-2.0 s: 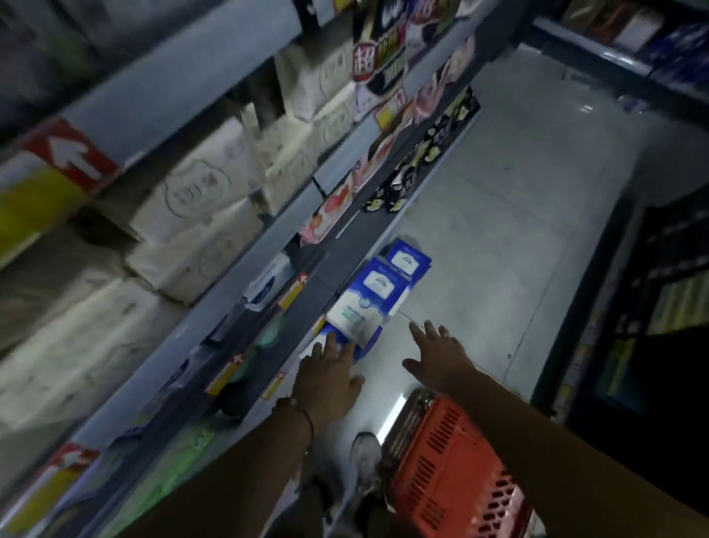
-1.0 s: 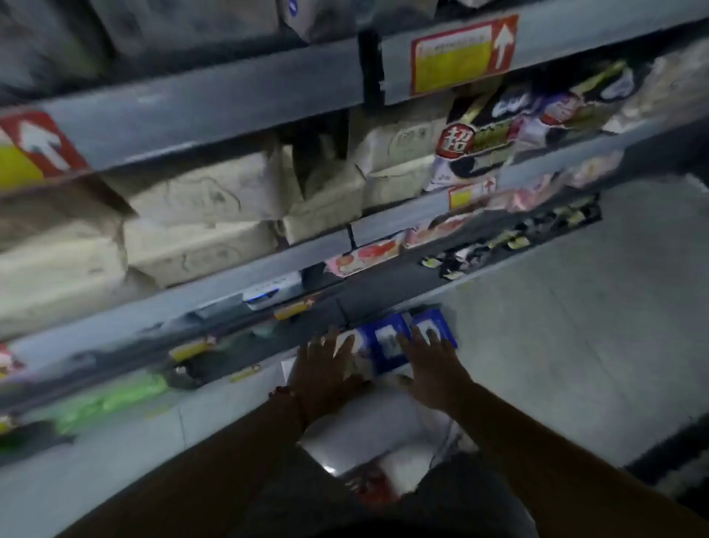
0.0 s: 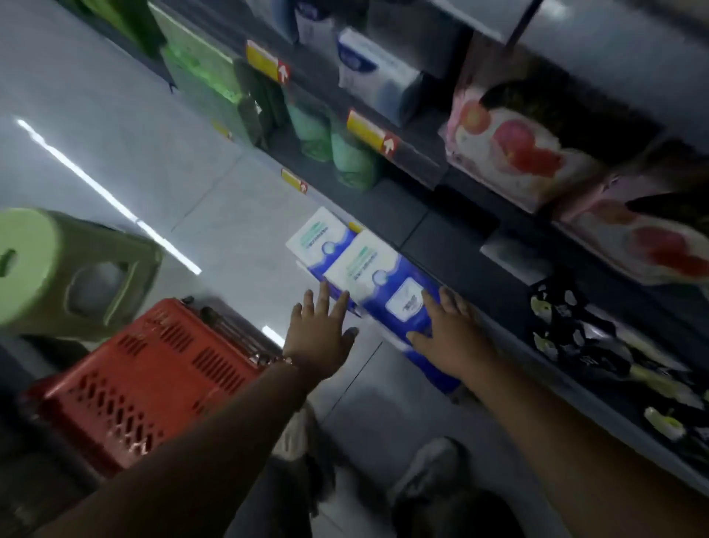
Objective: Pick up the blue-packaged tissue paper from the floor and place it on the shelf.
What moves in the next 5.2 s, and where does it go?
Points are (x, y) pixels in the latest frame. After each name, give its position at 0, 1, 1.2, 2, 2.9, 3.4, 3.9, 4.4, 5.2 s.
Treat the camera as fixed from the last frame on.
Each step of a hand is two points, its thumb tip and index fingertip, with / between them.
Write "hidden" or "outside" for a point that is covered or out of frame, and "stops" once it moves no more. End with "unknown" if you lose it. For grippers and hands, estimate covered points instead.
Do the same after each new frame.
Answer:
blue and white tissue pack: (385, 286) (388, 290) (386, 294) (392, 316) (395, 286) (396, 292) (423, 264) (443, 247) (446, 241)
left hand: (358, 326)/(344, 287) (366, 274)/(338, 262) (363, 273)/(342, 267) (361, 276)/(347, 288) (387, 297)/(384, 304) (373, 281)/(361, 276) (396, 271)/(389, 258) (418, 251)/(414, 233) (430, 268)/(434, 238)
right hand: (409, 331)/(425, 287) (389, 317)/(407, 289) (394, 322)/(408, 293) (406, 321)/(394, 337) (440, 298)/(440, 293) (413, 304)/(416, 302) (428, 289)/(442, 274) (446, 264)/(465, 260) (430, 264)/(452, 248)

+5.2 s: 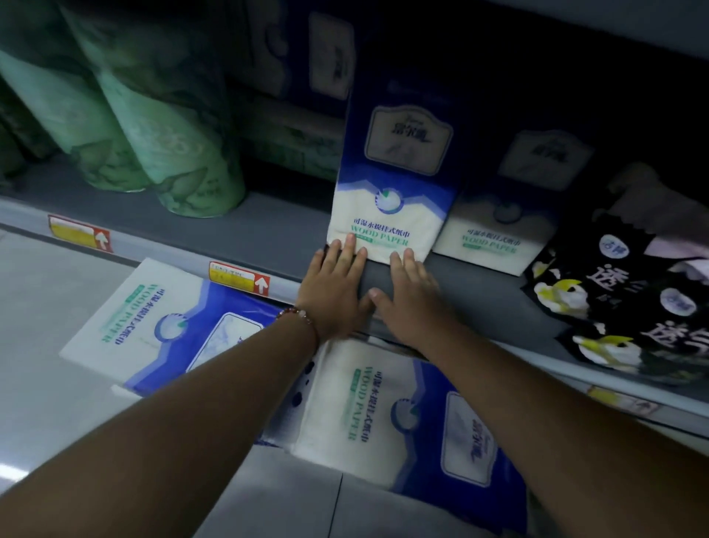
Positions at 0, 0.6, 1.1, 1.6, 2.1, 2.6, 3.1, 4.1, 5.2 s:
blue and white tissue pack: (410, 422) (410, 422) (410, 422) (414, 437) (402, 433) (302, 260) (276, 165) (266, 150) (281, 123)
left hand: (377, 289)/(361, 247) (367, 287)/(357, 238) (369, 386)/(359, 334) (378, 394)/(363, 346) (342, 350)/(330, 358) (204, 290)/(207, 246) (240, 269)/(232, 215) (244, 281)/(246, 227) (290, 240)/(273, 203)
right hand: (372, 286)/(395, 249) (384, 287)/(397, 242) (370, 443)/(393, 382) (393, 456)/(380, 493) (379, 454)/(389, 466) (305, 316)/(339, 319) (318, 231)/(333, 217) (296, 247)/(325, 189) (294, 252)/(312, 222)

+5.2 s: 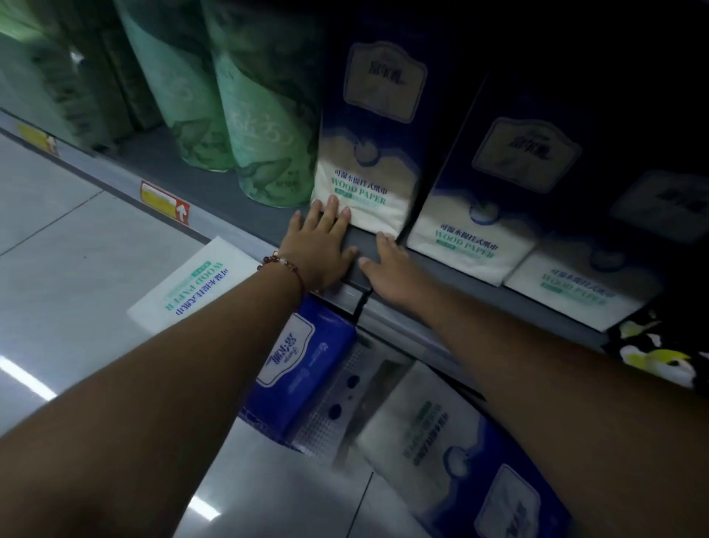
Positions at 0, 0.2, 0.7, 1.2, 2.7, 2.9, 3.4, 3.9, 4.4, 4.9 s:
blue and white tissue pack: (253, 327) (253, 327) (253, 327) (253, 327) (261, 281) (275, 264) (339, 185) (370, 165) (348, 166) (339, 164)
left hand: (356, 244)/(345, 203) (357, 245)/(347, 204) (333, 271)/(325, 224) (243, 417)/(268, 340) (143, 221)/(196, 238) (217, 255)/(213, 241) (288, 269)/(279, 209) (305, 224)/(301, 176) (280, 249)/(276, 192) (245, 386)/(247, 333)
right hand: (358, 257)/(380, 229) (362, 259)/(385, 230) (354, 281)/(370, 232) (290, 385)/(317, 318) (324, 315)/(313, 342) (327, 322)/(326, 323) (364, 273)/(391, 264) (361, 258)/(386, 252) (350, 258)/(378, 243) (297, 394)/(304, 336)

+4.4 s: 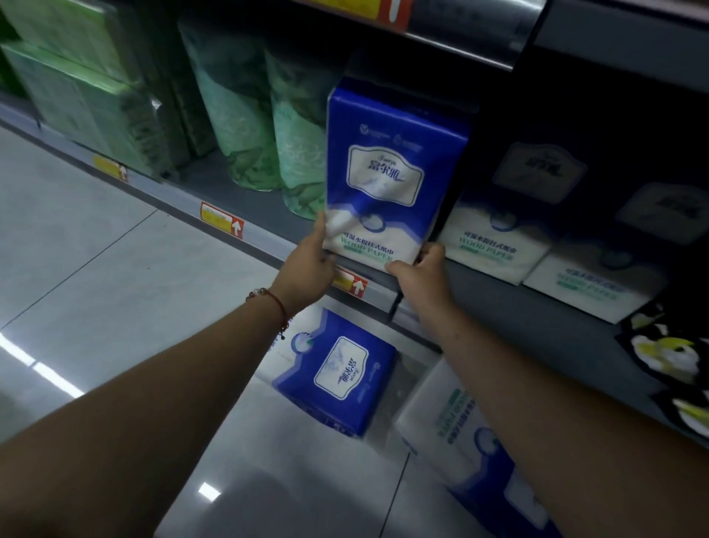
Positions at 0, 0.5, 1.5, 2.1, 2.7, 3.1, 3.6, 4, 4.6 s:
blue and white tissue pack: (323, 361) (323, 361) (318, 360) (325, 336) (400, 312) (427, 372) (505, 300) (560, 234) (499, 233)
left hand: (329, 257)/(324, 209) (300, 375)/(299, 330) (292, 352)/(261, 334) (293, 349)/(263, 351) (346, 319)/(335, 318) (362, 350)/(353, 360) (413, 315)/(396, 324) (480, 278)/(476, 239) (450, 317)/(426, 246)
right hand: (389, 263)/(412, 250) (345, 381)/(347, 332) (345, 402)/(360, 393) (352, 311)/(335, 263) (456, 252)/(439, 224) (478, 347)/(508, 348) (494, 343)/(520, 346) (536, 275)/(563, 274) (478, 297)/(524, 271)

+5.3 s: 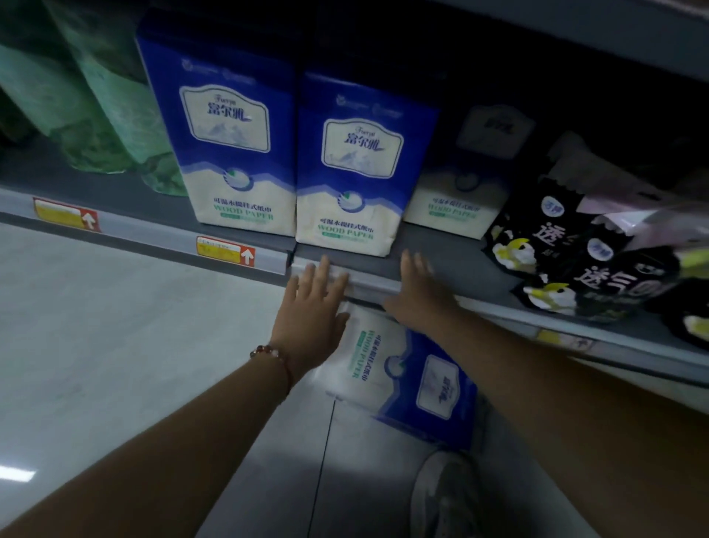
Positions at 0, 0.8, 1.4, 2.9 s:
blue and white tissue pack: (399, 375) (393, 397) (328, 415) (497, 204)
left hand: (348, 311)/(344, 268) (348, 388)/(338, 344) (306, 375)/(279, 380) (442, 274)/(424, 224)
right hand: (382, 297)/(406, 248) (376, 414)/(402, 418) (335, 405)/(347, 406) (489, 241)/(517, 235)

